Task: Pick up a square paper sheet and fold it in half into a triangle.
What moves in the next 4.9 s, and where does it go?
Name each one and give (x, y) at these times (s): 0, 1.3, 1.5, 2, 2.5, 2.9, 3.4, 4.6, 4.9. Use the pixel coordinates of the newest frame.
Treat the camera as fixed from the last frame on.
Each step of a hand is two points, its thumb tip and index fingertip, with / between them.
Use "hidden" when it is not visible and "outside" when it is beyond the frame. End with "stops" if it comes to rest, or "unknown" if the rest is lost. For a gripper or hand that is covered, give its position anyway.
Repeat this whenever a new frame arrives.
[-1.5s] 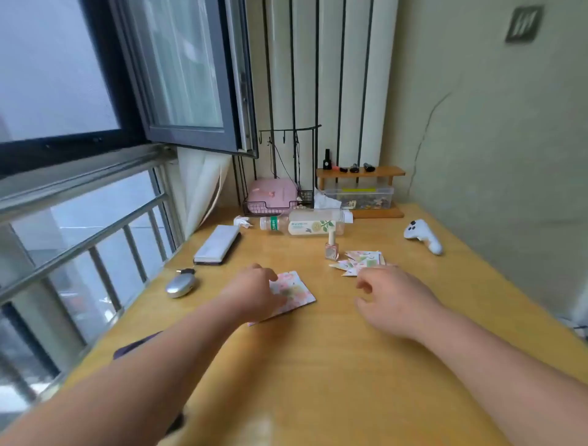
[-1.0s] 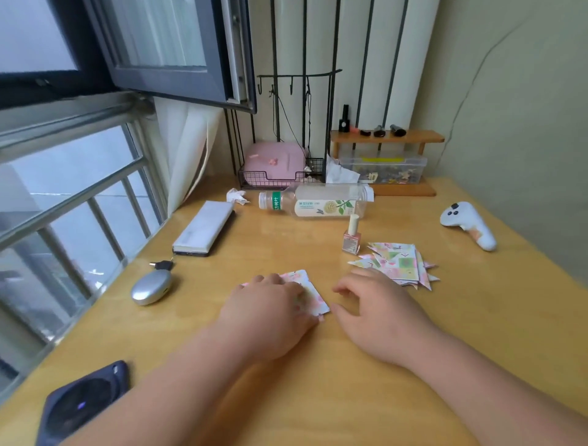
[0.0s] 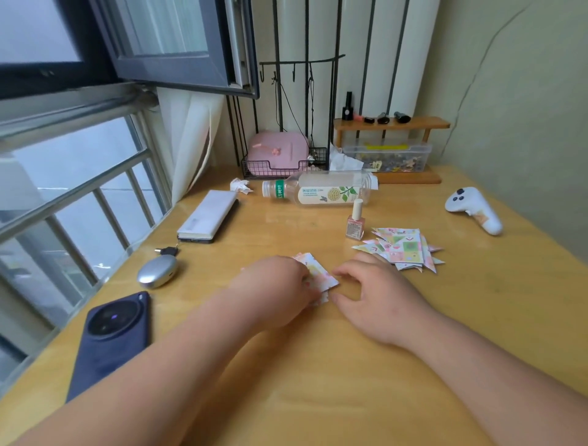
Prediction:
patterned origami paper sheet: (312, 275) (310, 282) (311, 283) (341, 295) (366, 314) (377, 333) (379, 334) (388, 349) (377, 340)
left hand: (320, 285)/(303, 294) (302, 276)/(303, 278) (298, 275)/(301, 279) (316, 270)/(303, 251) (326, 277)/(318, 280) (348, 314)/(327, 335) (339, 328)/(350, 321) (373, 367)/(377, 327) (341, 341)/(365, 319)
right hand: (329, 291)/(328, 269) (333, 291)/(327, 265) (333, 291)/(329, 257) (354, 263)/(353, 252) (358, 271)/(376, 276) (370, 297)/(365, 292) (370, 311)/(370, 305) (373, 330)/(367, 289) (363, 318)/(371, 293)

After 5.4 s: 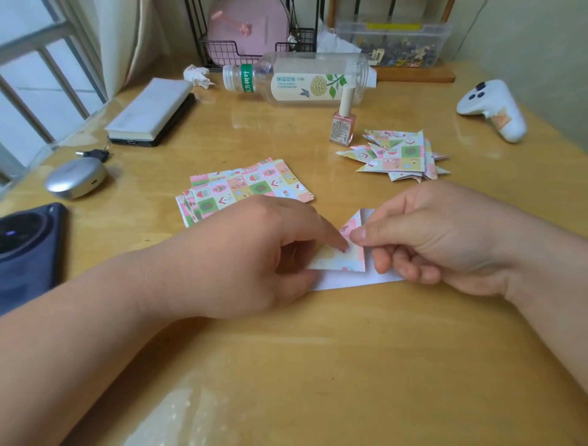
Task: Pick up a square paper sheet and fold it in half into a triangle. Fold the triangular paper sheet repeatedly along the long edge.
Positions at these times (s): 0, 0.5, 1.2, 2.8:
left hand: (319, 273)/(345, 248) (326, 272)/(334, 255) (322, 274)/(329, 257) (314, 287)/(316, 283)
right hand: (348, 240)/(367, 254) (364, 253)/(369, 253) (355, 257)/(377, 263) (354, 265)/(365, 260)

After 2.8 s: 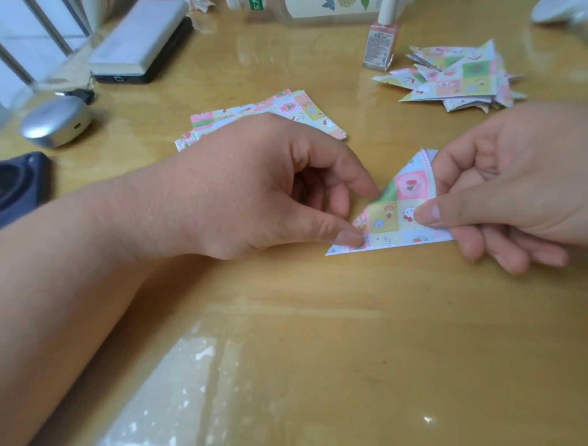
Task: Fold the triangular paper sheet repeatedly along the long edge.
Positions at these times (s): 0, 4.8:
patterned origami paper sheet: (405, 210) (418, 206)
left hand: (359, 247)/(360, 242) (411, 230)/(378, 222)
right hand: (405, 219)/(420, 213) (431, 230)/(474, 218)

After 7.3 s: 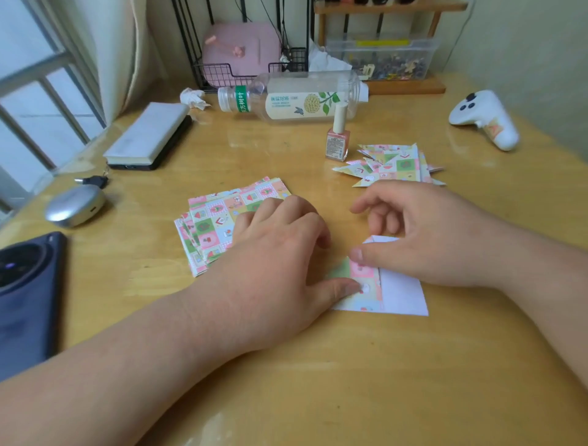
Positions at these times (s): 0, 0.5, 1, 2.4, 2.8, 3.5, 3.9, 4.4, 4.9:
patterned origami paper sheet: (377, 281) (371, 297) (368, 305) (358, 290) (356, 282) (373, 294) (391, 275) (390, 305) (362, 283)
left hand: (366, 281)/(330, 247) (356, 267)/(340, 268) (342, 261)/(341, 271) (334, 248)/(340, 261) (329, 245)/(333, 259) (333, 258)/(333, 270) (311, 250)/(308, 264) (348, 279)/(349, 258) (342, 262)/(335, 236)
right hand: (348, 256)/(349, 218) (354, 263)/(364, 264) (353, 262)/(352, 272) (347, 252)/(348, 271) (350, 244)/(349, 262) (349, 253)/(361, 270) (375, 241)/(381, 255) (357, 262)/(365, 273) (377, 246)/(378, 245)

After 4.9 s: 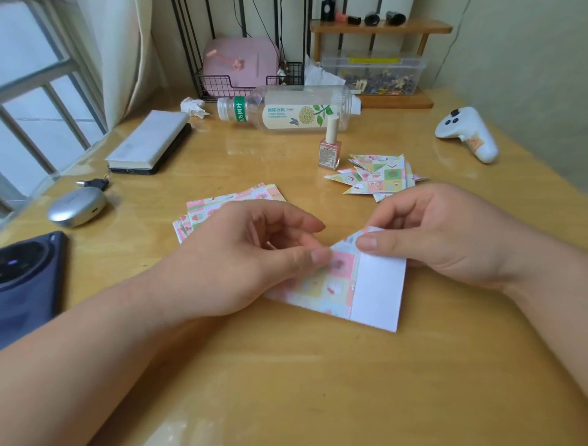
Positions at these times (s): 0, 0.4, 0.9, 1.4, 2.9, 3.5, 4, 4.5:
patterned origami paper sheet: (347, 280) (330, 316) (318, 301) (353, 315) (358, 318) stops
left hand: (328, 260)/(323, 237) (326, 276)/(331, 253) (316, 255)/(314, 260) (303, 272)/(297, 290) (320, 287)/(316, 280) (322, 288)/(318, 281) unknown
right hand: (362, 247)/(363, 246) (339, 280)/(338, 274) (346, 258)/(346, 255) (337, 259)/(332, 258) (321, 265)/(324, 255) (322, 273)/(326, 259) (325, 277)/(324, 265) (326, 280)/(325, 268)

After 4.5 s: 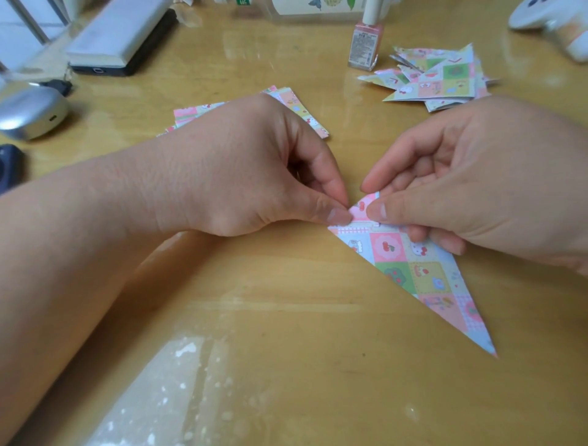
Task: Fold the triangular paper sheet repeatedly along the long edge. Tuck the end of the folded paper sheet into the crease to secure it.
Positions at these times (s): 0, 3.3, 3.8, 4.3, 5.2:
patterned origami paper sheet: (411, 261) (418, 265) (415, 262) (413, 259) (376, 225)

